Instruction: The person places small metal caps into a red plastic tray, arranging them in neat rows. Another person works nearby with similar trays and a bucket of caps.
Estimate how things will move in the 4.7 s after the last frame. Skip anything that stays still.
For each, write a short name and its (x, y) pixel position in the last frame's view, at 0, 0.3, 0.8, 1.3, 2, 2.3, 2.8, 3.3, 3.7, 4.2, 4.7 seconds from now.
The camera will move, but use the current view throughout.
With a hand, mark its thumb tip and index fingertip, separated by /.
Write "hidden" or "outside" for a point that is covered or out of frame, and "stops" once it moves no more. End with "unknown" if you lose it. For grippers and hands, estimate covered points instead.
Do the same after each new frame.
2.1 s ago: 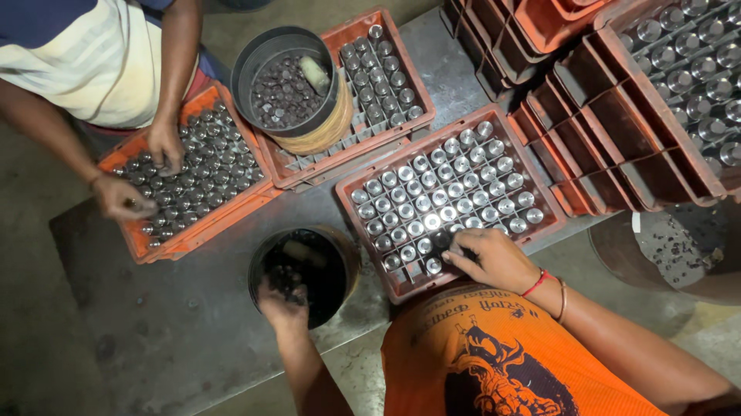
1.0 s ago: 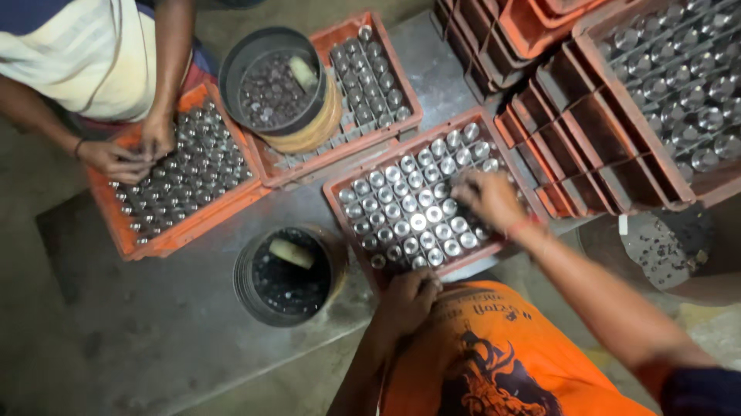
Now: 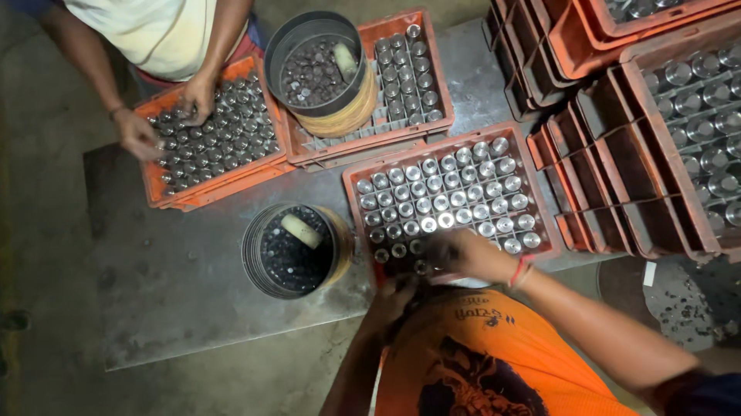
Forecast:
handful of small dark caps: (411, 284) (413, 275) (415, 279) (417, 283) (419, 274) (421, 280) (417, 283) (418, 279) (424, 278) (427, 274) (424, 283)
left hand: (416, 279)/(425, 283) (415, 267)/(425, 264) (408, 280)/(414, 284) (416, 273)/(422, 275) (418, 268)/(422, 264) (421, 268)/(428, 267) (418, 273)/(428, 276) (415, 269)/(428, 274) (426, 268)/(434, 271) (421, 256)/(433, 267) (421, 272)/(432, 276)
right hand: (435, 257)/(433, 250) (427, 278)/(423, 267) (457, 153)/(464, 144) (464, 154)/(466, 154) (427, 279)/(428, 264) (422, 274)/(421, 265) (478, 153)/(475, 144) (471, 144)/(474, 145) (472, 145)/(482, 139) (426, 268)/(425, 265) (482, 165)/(482, 154)

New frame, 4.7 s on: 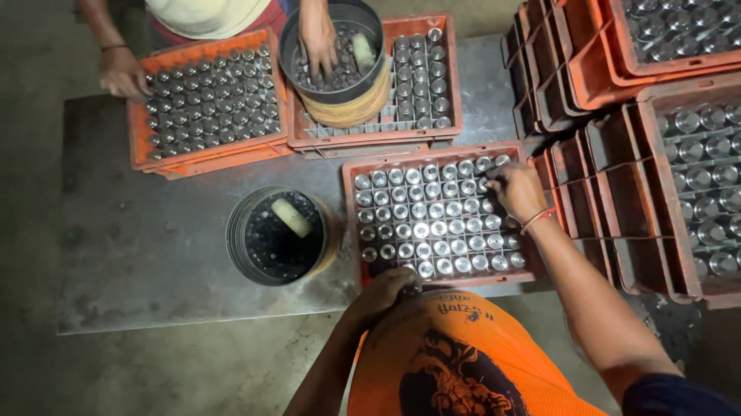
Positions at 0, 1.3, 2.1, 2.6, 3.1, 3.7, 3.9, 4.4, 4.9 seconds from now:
handful of small dark caps: (410, 289) hidden (395, 293) (388, 288) (382, 280) (396, 285) (392, 283) (398, 284) (401, 286)
left hand: (409, 277)/(418, 283) (417, 269)/(422, 273) (404, 273)/(409, 287) (396, 275)/(399, 288) (392, 265)/(396, 264) (406, 269)/(409, 274) (397, 264)/(406, 278) (408, 268)/(411, 281) (413, 268)/(408, 286)
right hand: (485, 181)/(487, 171) (462, 198)/(466, 196) (453, 221)/(459, 214) (478, 204)/(478, 203) (434, 236)/(440, 221) (461, 227)/(470, 220) (483, 218)/(476, 207) (485, 213)/(482, 207) (454, 233)/(451, 224)

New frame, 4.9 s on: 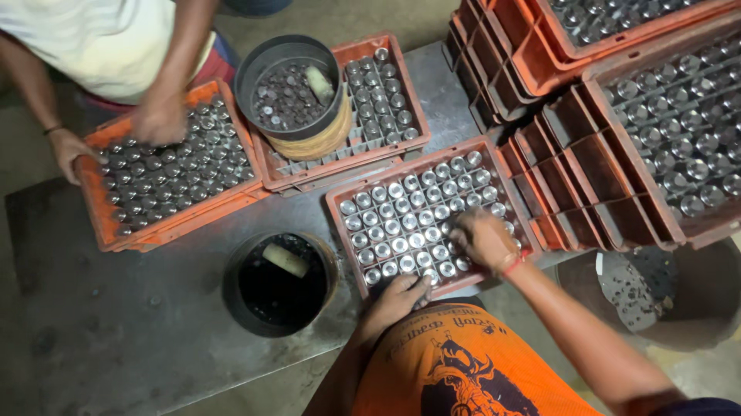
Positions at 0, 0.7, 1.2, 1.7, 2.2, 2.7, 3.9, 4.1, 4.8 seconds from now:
handful of small dark caps: (421, 299) (417, 287) (411, 292) (410, 289) (415, 293) (409, 295) (408, 295) (410, 294) (406, 284)
left hand: (428, 279)/(428, 297) (420, 265)/(427, 286) (413, 280)/(420, 285) (410, 267)/(422, 285) (414, 269)/(429, 285) (412, 280)/(418, 279) (411, 281)/(422, 283) (414, 276)/(418, 282) (411, 263)/(406, 255)
right hand: (460, 235)/(455, 228) (439, 218)/(436, 212) (468, 147)/(470, 142) (426, 216)/(432, 208) (439, 218)/(441, 213) (481, 166)/(476, 164) (487, 185)/(483, 182) (488, 185)/(485, 182) (409, 270)/(407, 266)

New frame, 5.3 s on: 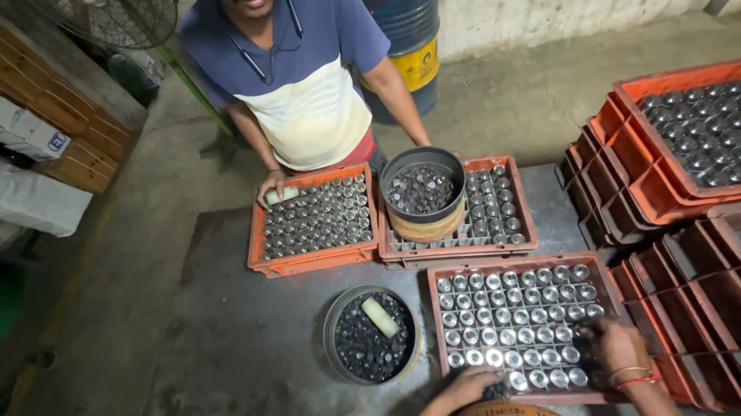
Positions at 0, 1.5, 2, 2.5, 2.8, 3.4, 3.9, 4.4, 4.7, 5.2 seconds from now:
handful of small dark caps: (494, 391) hidden outside outside outside outside (492, 389) (520, 396) (508, 393) hidden
left hand: (507, 371)/(516, 375) outside outside outside outside outside (513, 396)/(505, 391) (531, 375)/(531, 380) (518, 376)/(521, 377) (506, 381)/(513, 387)
right hand: (581, 324)/(579, 315) (605, 382)/(598, 361) (603, 367)/(593, 353) outside (587, 386)/(587, 378) (610, 331)/(610, 328) (553, 343)/(559, 334) (570, 360)/(560, 348) (614, 336)/(598, 326) (618, 348)/(601, 332)

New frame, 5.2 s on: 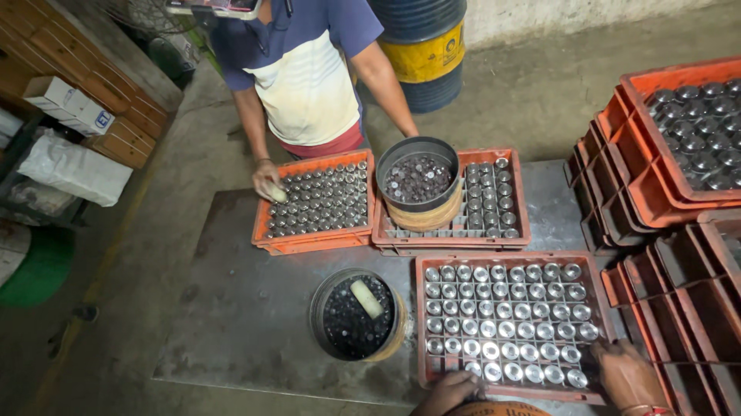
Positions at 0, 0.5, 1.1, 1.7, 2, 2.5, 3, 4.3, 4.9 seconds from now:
left hand: (480, 381)/(487, 387) (489, 400)/(489, 391) outside/(524, 388) (500, 413)/(509, 411) outside/(518, 414) outside/(523, 395) outside/(519, 391) (363, 332)/(365, 330) (371, 310)/(340, 293)
right hand: (606, 359)/(590, 341) (596, 363)/(602, 358) outside/(525, 410) (593, 397)/(593, 394) (592, 395)/(583, 385) (592, 393)/(590, 389) outside/(557, 397) (616, 390)/(617, 388) (603, 385)/(611, 385)

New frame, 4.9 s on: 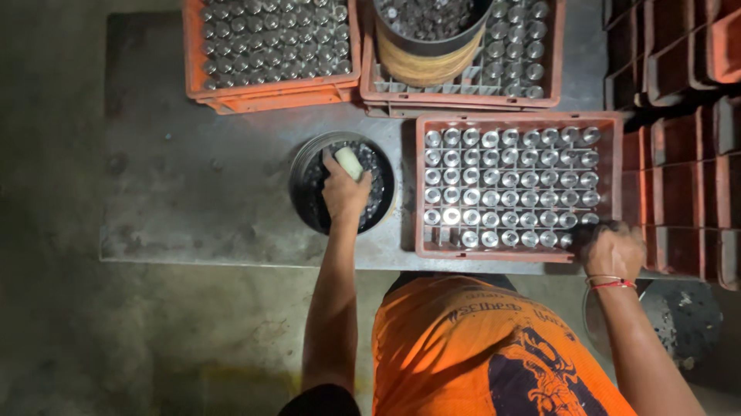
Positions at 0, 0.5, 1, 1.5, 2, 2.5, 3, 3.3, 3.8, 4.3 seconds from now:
cream plastic cylindrical rod: (351, 165) (461, 243) (492, 214) (467, 218) (463, 201) (436, 176) (459, 130) (445, 125) (495, 137) (467, 173)
left hand: (367, 172)/(329, 153) (451, 237)/(442, 222) (313, 248)/(284, 262) (284, 257)/(286, 271) stops
right hand: (591, 235)/(598, 235) (475, 276)/(477, 221) (493, 213)/(505, 187) (462, 232)/(482, 202) (449, 216)/(467, 194) (434, 182)/(445, 154) (449, 141)/(469, 109) (437, 133)/(452, 95) (483, 142)/(511, 112) (464, 184)/(480, 152)

